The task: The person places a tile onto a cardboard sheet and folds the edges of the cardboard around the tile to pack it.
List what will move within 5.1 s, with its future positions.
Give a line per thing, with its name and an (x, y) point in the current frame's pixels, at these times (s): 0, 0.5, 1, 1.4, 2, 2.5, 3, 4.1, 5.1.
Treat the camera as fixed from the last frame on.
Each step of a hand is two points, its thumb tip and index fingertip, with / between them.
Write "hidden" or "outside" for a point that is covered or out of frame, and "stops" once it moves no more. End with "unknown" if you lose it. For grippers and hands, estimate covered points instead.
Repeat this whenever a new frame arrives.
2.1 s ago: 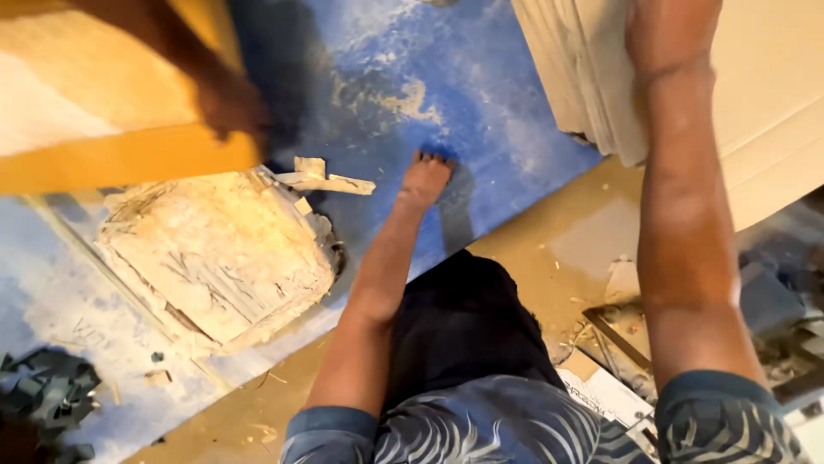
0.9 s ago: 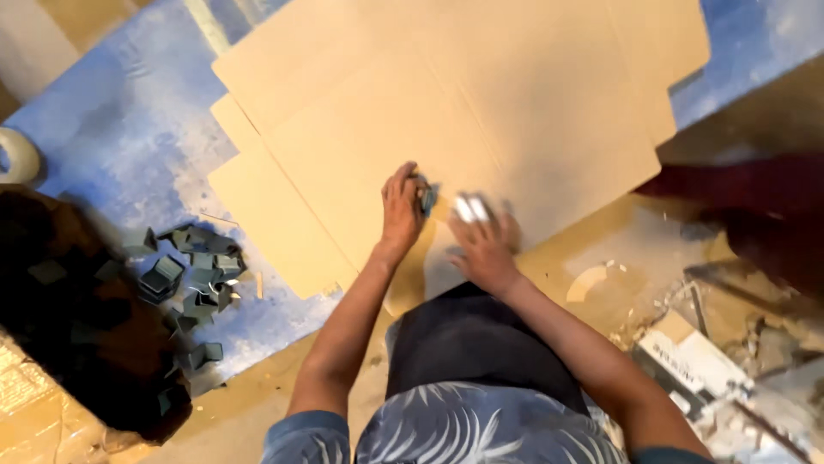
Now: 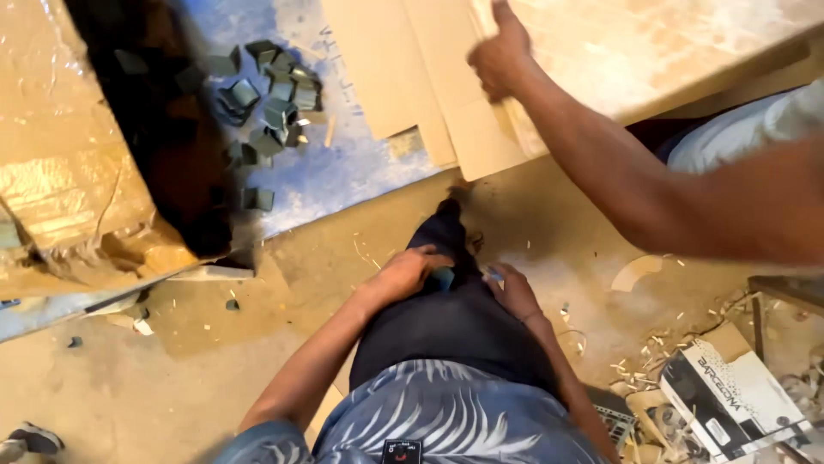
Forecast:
die-cut cardboard sheet: (457, 77) (457, 77) (457, 77) (457, 77) (457, 77) (457, 77) (457, 77) (457, 77) (555, 55)
stack of grid-backed tiles: (657, 45) (657, 45) (657, 45) (657, 45) (657, 45) (657, 45) (657, 45) (566, 38) (536, 50)
dark plastic corner protector: (440, 277) (351, 247) (281, 187) (296, 170) (351, 158) (384, 147) (389, 187) (386, 189) (380, 189)
dark plastic corner protector: hidden hidden (318, 86) (322, 106) (428, 269) (501, 293) (606, 191) (686, 128) (697, 112)
left hand: (428, 270)/(451, 260) (348, 259)/(348, 245) (288, 196)/(280, 181) (300, 183)/(293, 167) (356, 160)/(351, 144) (387, 133)/(374, 121) (379, 170)/(360, 164) (377, 172)/(367, 164) (378, 179)/(371, 179)
right hand: (486, 276)/(490, 264) (411, 212)/(412, 194) (316, 103)/(321, 80) (323, 104)/(325, 94) (431, 262)/(426, 250) (508, 288)/(500, 276) (619, 194)/(622, 185) (700, 112)/(681, 106) (700, 114)/(703, 110)

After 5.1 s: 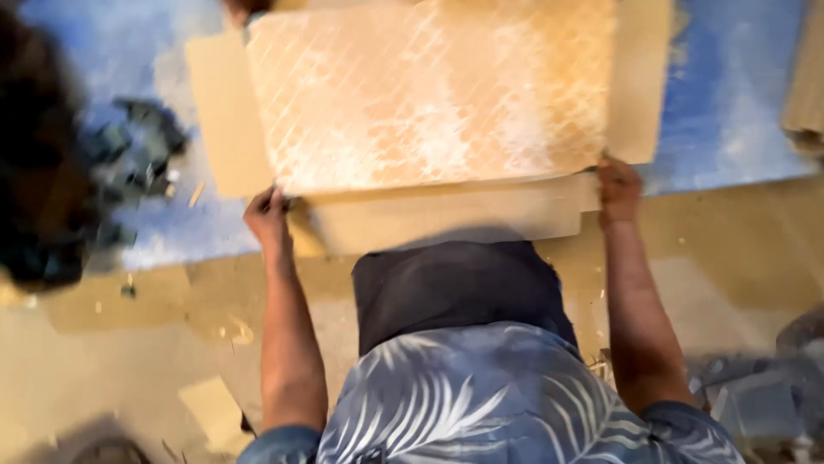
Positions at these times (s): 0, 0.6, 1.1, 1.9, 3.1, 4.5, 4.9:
die-cut cardboard sheet: (431, 116) (454, 102) (428, 126) (446, 96) outside hidden hidden
die-cut cardboard sheet: hidden hidden hidden outside outside (492, 132) (500, 126)
stack of grid-backed tiles: (435, 90) (450, 79) (432, 101) (432, 101) (432, 101) hidden hidden
dark plastic corner protector: (283, 201) (294, 183) hidden hidden hidden hidden hidden
dark plastic corner protector: (600, 164) (623, 159) hidden hidden hidden hidden hidden
left hand: (280, 191)/(275, 189) (295, 175)/(279, 172) (295, 212)/(298, 174) (378, 182)/(318, 192) (414, 128)/(384, 102) (418, 90)/(406, 36) (408, 52)/(408, 32)
right hand: (601, 167)/(607, 161) (621, 158)/(630, 151) (586, 187)/(592, 137) (589, 186)/(573, 173) outside (482, 260)/(485, 289) (478, 233)/(475, 269)

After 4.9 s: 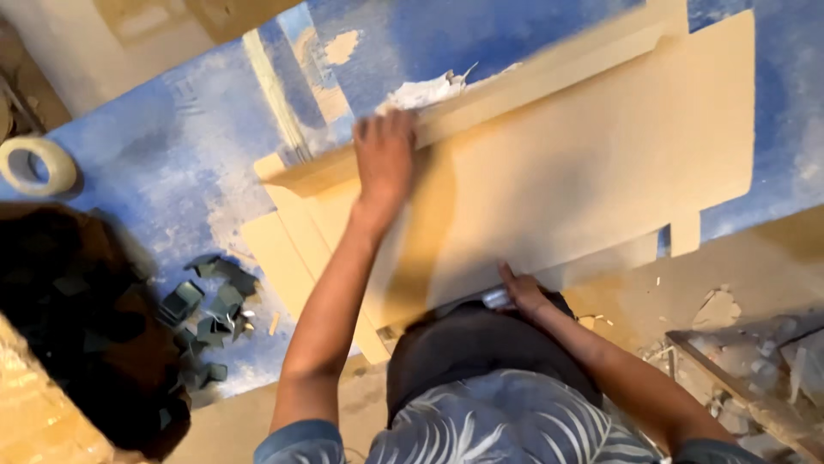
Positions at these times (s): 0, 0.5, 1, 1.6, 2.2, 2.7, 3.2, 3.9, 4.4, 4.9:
die-cut cardboard sheet: (515, 187) (541, 102) (489, 125) stops
stack of grid-backed tiles: hidden hidden hidden hidden hidden (329, 420) (329, 420) (329, 420) (329, 420) (730, 173)
dark plastic corner protector: (211, 374) (211, 374) (211, 374) (219, 376) (221, 418) (253, 414) (338, 400) (369, 314) (438, 282) (458, 279)
dark plastic corner protector: hidden hidden hidden hidden hidden (363, 310) (404, 312) (489, 322) (550, 287) (625, 241)
left hand: (415, 135)/(412, 117) (494, 220)/(495, 178) (488, 299)/(489, 286) (286, 286)/(268, 282) (326, 294)/(312, 284) (349, 298)/(371, 284) (389, 296)/(393, 279) (353, 231)/(346, 212) (380, 243)/(359, 225) (390, 255)/(395, 257)
right hand: (501, 262)/(503, 292) (555, 185)/(538, 200) (560, 225)/(541, 228) (522, 289)/(523, 289) (337, 297)/(324, 279) (359, 301)/(355, 287) (404, 306)/(392, 286) (487, 319)/(486, 310) (554, 283)/(555, 279) (715, 156)/(740, 147)

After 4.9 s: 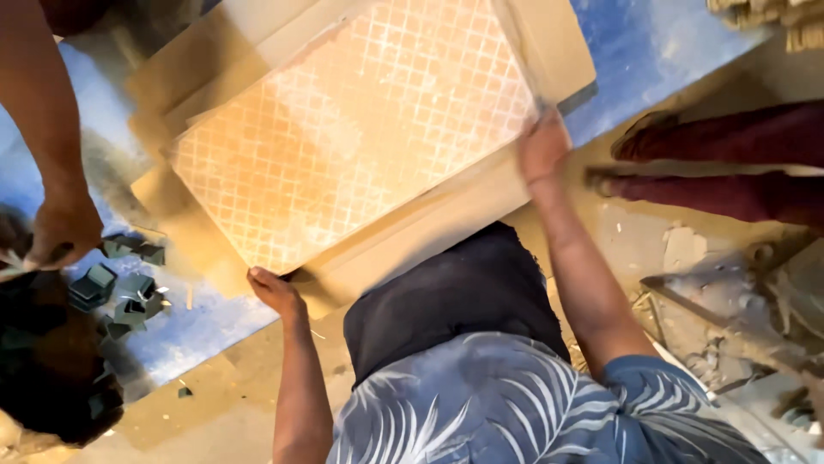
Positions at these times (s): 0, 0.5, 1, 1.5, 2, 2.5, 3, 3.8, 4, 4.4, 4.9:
die-cut cardboard sheet: (360, 142) (360, 142) (360, 142) (360, 142) (374, 122) (419, 94) (424, 98) (336, 144) (323, 140) (334, 184) (322, 171)
stack of grid-backed tiles: (354, 129) (373, 119) (364, 117) (344, 125) (324, 134) (354, 119) stops
dark plastic corner protector: (281, 276) (282, 281) (288, 271) (285, 273) (281, 275) (293, 250) hidden hidden hidden hidden hidden
dark plastic corner protector: (480, 212) (540, 139) (545, 127) (545, 118) (547, 89) (588, 68) hidden hidden hidden hidden hidden
left hand: (253, 266)/(267, 268) (254, 270)/(269, 255) (264, 264)/(274, 251) (260, 256)/(274, 260) (278, 268)/(274, 261) (299, 246)/(256, 273) (318, 267)/(300, 229) (351, 231)/(303, 254) (345, 207)/(303, 234) (350, 223)/(309, 249) (352, 210)/(308, 240)
right hand: (536, 111)/(558, 98) (553, 98)/(538, 103) (561, 82)/(543, 104) (555, 79)/(543, 101) (549, 82)/(550, 85) (586, 63)/(595, 51) (558, 65)/(573, 35) (533, 132)/(511, 118) (531, 141)/(518, 131) outside outside

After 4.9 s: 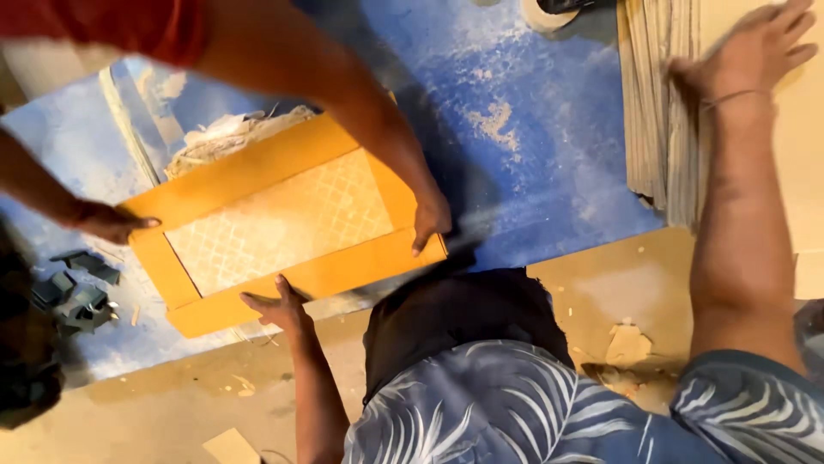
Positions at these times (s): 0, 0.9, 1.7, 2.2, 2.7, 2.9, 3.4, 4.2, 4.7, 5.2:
die-cut cardboard sheet: (779, 116) (486, 229) (295, 186) (330, 186) (312, 184) (303, 185) (284, 144) (280, 139) stops
dark plastic corner protector: hidden hidden hidden hidden hidden hidden hidden (64, 235) (126, 221) (146, 219)
dark plastic corner protector: hidden hidden hidden hidden hidden hidden hidden hidden (304, 279) (280, 285)
left hand: (280, 275)/(239, 294) (298, 290)/(283, 271) (329, 277)/(311, 230) (304, 233)/(293, 201) (203, 114)/(171, 76) (245, 157)/(240, 125) (277, 220)/(268, 199) (190, 277)/(190, 271) (129, 206)/(125, 188) (145, 217)/(150, 207)
right hand: (681, 57)/(774, 21) (480, 199)/(470, 165) (370, 283)/(373, 257) (387, 231)/(399, 238) (402, 206)/(413, 219) (393, 179)/(405, 194) (388, 160)/(400, 169) (160, 123)/(187, 165) (299, 282)/(308, 271) (271, 289)/(280, 271)

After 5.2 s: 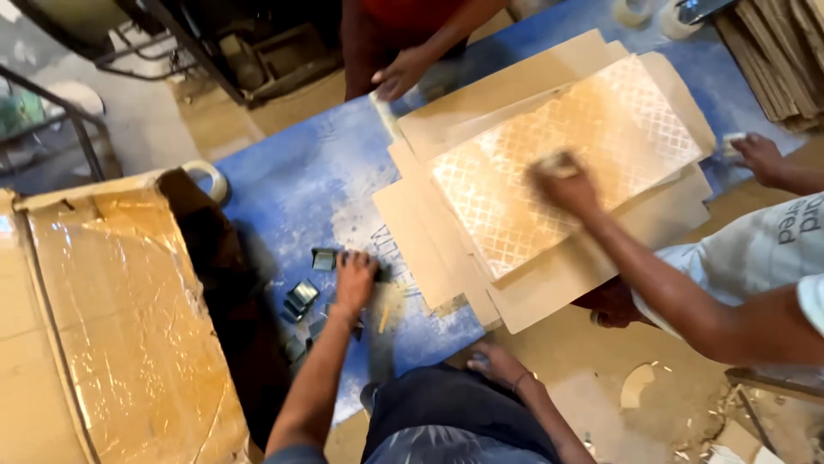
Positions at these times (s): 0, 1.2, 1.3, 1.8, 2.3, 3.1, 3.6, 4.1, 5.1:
stack of grid-backed tiles: (566, 161) (566, 161) (566, 161) (566, 161) (566, 161) (506, 203) (516, 201) (511, 200) (521, 200)
dark plastic corner protector: (379, 271) (524, 335) (495, 292) (494, 298) (473, 309) (423, 351) (435, 322) (424, 317) (427, 314)
dark plastic corner protector: (478, 358) (583, 383) (593, 370) (621, 258) (625, 228) (641, 214) (652, 213) (657, 208) (664, 196)
left hand: (371, 272)/(377, 263) (540, 334)/(531, 340) (509, 287)/(504, 293) (449, 303)/(449, 313) (474, 299)/(472, 297) (451, 334)/(431, 327) (439, 302)/(420, 294) (428, 297)/(410, 294) (429, 300)/(411, 312)
right hand: (470, 362)/(473, 345) (583, 389)/(572, 376) (593, 373)/(585, 362) (628, 261)/(620, 254) (632, 221)/(622, 214) (644, 194)/(639, 201) (656, 179)/(637, 199) (660, 179)/(641, 197) (666, 192)/(666, 188)

